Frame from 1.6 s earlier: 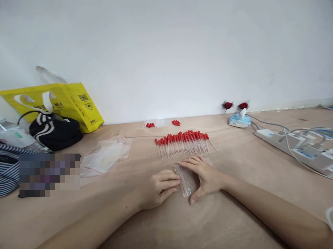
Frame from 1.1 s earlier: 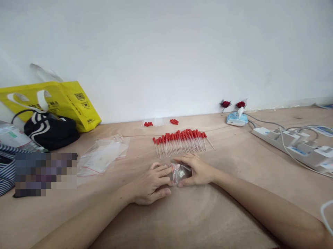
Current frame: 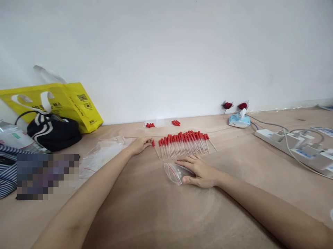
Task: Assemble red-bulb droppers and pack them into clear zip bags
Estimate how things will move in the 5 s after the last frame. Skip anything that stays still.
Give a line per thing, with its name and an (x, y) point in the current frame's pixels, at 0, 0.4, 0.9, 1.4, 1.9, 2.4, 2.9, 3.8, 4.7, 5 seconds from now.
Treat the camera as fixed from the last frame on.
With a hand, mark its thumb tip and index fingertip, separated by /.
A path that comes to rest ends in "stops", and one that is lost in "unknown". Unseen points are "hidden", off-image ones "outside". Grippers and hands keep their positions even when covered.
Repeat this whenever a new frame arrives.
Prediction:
red-bulb dropper: (156, 149) (151, 151) (151, 174) (180, 175) (181, 176) (181, 174) stops
red-bulb dropper: (161, 149) (161, 149) (161, 149) (161, 149) (161, 149) (161, 149) (155, 153) (151, 170) (172, 168) (175, 171)
left hand: (151, 144)/(153, 143) (144, 147)/(148, 149) (138, 175)/(144, 174) (170, 174)/(168, 168) (173, 176)/(166, 169) (154, 155)/(157, 154) (150, 150)/(151, 151) (140, 169)/(146, 169) (163, 166)/(163, 164) (166, 169)/(165, 166)
right hand: (182, 184)/(175, 164) (182, 184)/(175, 163) (180, 184)/(175, 163) (177, 186)/(172, 166) (194, 193)/(182, 162) (193, 193)/(181, 163) (193, 193)/(181, 164) (193, 192)/(181, 165) (194, 191)/(182, 161) (198, 187)/(187, 160)

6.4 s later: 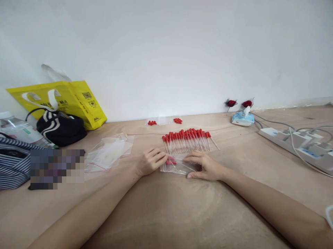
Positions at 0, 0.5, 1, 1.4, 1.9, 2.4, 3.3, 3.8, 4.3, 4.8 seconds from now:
red-bulb dropper: (178, 165) (176, 163) (177, 165) (177, 165) (177, 166) (177, 166) (179, 169) (176, 171) stops
red-bulb dropper: (165, 144) (165, 144) (166, 143) (152, 149) (149, 155) (148, 157) (176, 166) stops
left hand: (164, 159)/(168, 160) (165, 136)/(164, 136) (173, 133)/(168, 136) (147, 138)/(142, 137) (143, 149)/(137, 148) (143, 151)/(137, 151) (168, 167)/(165, 167) (165, 174)/(166, 165) (159, 148)/(158, 148) (169, 132)/(166, 135)

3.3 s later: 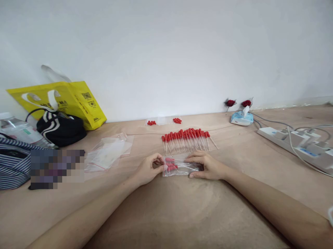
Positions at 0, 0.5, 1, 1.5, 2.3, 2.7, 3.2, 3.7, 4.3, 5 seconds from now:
red-bulb dropper: (164, 144) (164, 144) (164, 144) (160, 144) (146, 157) (158, 161) (172, 162) (176, 161) stops
red-bulb dropper: hidden hidden (164, 144) (164, 144) (164, 144) (164, 144) (164, 144) (164, 144) (151, 141) (145, 158)
left hand: (167, 167)/(164, 166) (164, 174)/(165, 164) (159, 147)/(157, 147) (168, 132)/(165, 135) (137, 149)/(132, 151) (150, 159)/(145, 159) (162, 161)/(162, 158) (156, 154)/(156, 151) (154, 140)/(153, 132) (148, 157)/(141, 151)

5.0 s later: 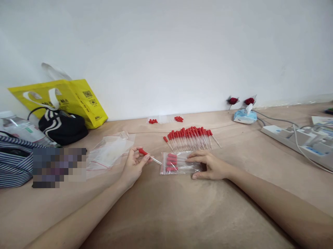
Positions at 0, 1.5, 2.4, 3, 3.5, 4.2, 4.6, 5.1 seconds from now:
clear zip bag: (180, 163) (185, 173) (158, 142) (147, 141) stops
clear zip bag: hidden hidden hidden hidden (103, 154) (186, 170) stops
red-bulb dropper: (149, 156) (187, 178) hidden hidden hidden hidden hidden hidden
left hand: (150, 155)/(143, 149) (163, 177)/(173, 178) (152, 149)/(157, 150) (149, 151)/(151, 149) (115, 156)/(114, 162) (191, 186)/(193, 180) (167, 174)/(174, 173) (169, 177)/(175, 177)
right hand: (194, 181)/(185, 162) (194, 187)/(182, 166) (194, 188)/(182, 167) (194, 188)/(183, 168) (195, 189)/(183, 167) (190, 196)/(181, 156) (188, 191)/(180, 158) (188, 192)/(181, 159)

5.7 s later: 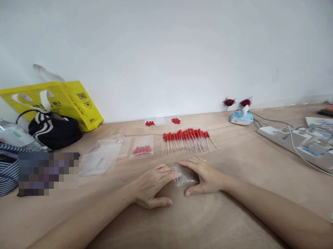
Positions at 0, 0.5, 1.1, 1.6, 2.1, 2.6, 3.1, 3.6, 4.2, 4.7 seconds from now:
clear zip bag: (186, 175) (183, 175) (182, 175) (182, 175) (180, 172) (180, 172) (182, 168) (178, 174) stops
red-bulb dropper: (163, 143) (163, 143) (163, 143) (154, 137) (148, 163) (170, 174) (176, 170) stops
red-bulb dropper: hidden hidden hidden (164, 144) (164, 144) (164, 144) (164, 144) (164, 144) (164, 144) (141, 165)
left hand: (172, 204)/(183, 180) (174, 202)/(184, 188) (166, 127)/(165, 126) (158, 124)/(157, 124) (139, 152)/(136, 151) (166, 177)/(166, 173) (164, 168)/(169, 165) (158, 153)/(159, 153) (168, 129)/(168, 128) (133, 152)/(128, 156)
right hand: (188, 197)/(177, 164) (190, 191)/(180, 163) (189, 189)/(179, 163) (188, 189)/(179, 163) (185, 188)/(177, 161) (185, 187)/(177, 161) (190, 186)/(182, 157) (190, 186)/(181, 162) stops

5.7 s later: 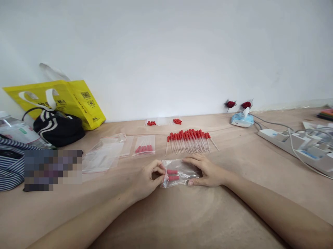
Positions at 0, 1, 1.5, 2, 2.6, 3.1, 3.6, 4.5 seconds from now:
red-bulb dropper: (167, 145) (156, 141) (148, 160) (161, 167) (173, 169) (175, 166) (178, 166) (179, 165)
left hand: (166, 176)/(164, 172) (155, 137)/(154, 131) (148, 158)/(139, 152) (160, 169)/(160, 166) (163, 165)/(161, 165) (163, 167)/(160, 167) (167, 172)/(172, 165) (163, 165)/(160, 173)

